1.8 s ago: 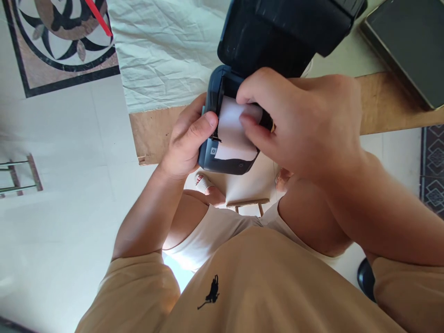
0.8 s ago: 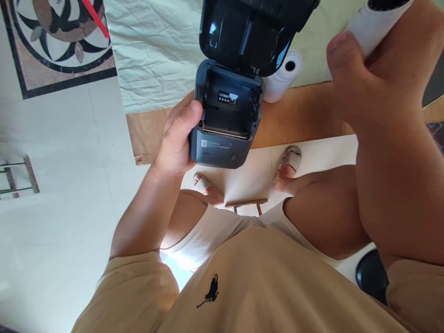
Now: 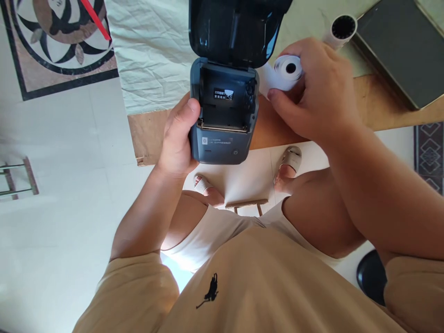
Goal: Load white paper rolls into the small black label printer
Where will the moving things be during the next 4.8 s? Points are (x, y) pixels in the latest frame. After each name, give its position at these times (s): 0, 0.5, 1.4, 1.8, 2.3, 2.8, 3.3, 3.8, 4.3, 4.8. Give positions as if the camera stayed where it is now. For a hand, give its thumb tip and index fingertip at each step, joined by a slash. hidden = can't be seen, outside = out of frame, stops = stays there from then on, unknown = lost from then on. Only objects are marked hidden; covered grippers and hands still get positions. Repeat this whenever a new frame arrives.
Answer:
thick white paper roll with narrow core: (283, 74) (280, 92) (286, 84) (287, 79) (245, 80) (228, 92) (220, 111) (226, 112) (227, 119) (227, 139)
left hand: (177, 100)/(210, 100) (183, 103)/(211, 97) (179, 102)/(210, 100) (177, 99)/(211, 97) (188, 102)/(212, 81) (184, 105)/(211, 89) (190, 101)/(210, 105) (215, 142)/(203, 70) (217, 140)/(202, 71) (208, 118)/(211, 85)
right hand: (278, 100)/(280, 63) (270, 110)/(269, 87) (287, 100)/(271, 65) (281, 98)/(276, 59) (252, 98)/(238, 51) (239, 100)/(230, 99) (240, 130)/(234, 133) (243, 131)/(240, 116) (294, 75)/(281, 103) (236, 120)/(234, 62)

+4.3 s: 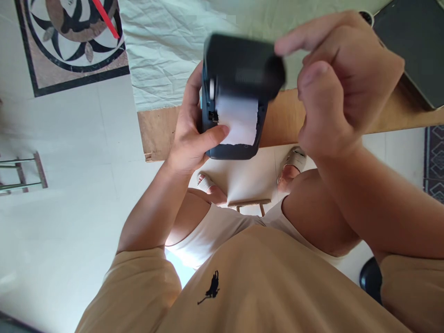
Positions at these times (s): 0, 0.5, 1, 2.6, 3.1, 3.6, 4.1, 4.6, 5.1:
small black label printer: (236, 97) (235, 105) (234, 106) (230, 103) (232, 103) (239, 94) (246, 106) (239, 101) (239, 99)
thick white paper roll with narrow core: (237, 116) (236, 135) (236, 134) (232, 133) (232, 134) (239, 108) (249, 114) (331, 46) (442, 9)
left hand: (226, 136)/(214, 67) (219, 114)/(222, 81) (218, 113)/(223, 87) (186, 82)/(223, 75) unknown
right hand: (311, 70)/(294, 99) (247, 116)/(246, 58) (246, 117)/(245, 61) (243, 120)/(246, 46) (243, 132)/(246, 49) (269, 91)/(277, 59) (262, 104)/(261, 97) (321, 85)/(300, 30) (403, 27)/outside

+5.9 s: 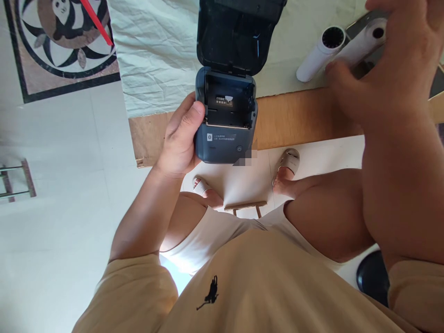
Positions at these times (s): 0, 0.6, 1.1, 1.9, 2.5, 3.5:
small black label printer: (226, 107) (226, 108) (226, 107) (237, 109) stops
thin white paper roll with wide black core: (321, 54) (332, 53) (273, 97) (267, 85) (245, 99) (238, 121)
left hand: (196, 98)/(218, 90) (187, 101)/(215, 96) (196, 100)/(218, 93) (214, 108)/(227, 92) (216, 116)/(230, 97) (230, 150)/(217, 76)
right hand: (335, 77)/(366, 10) (318, 86)/(337, 33) (269, 118)/(261, 86) (270, 107)/(273, 81) (263, 111)/(254, 104) (294, 93)/(310, 59)

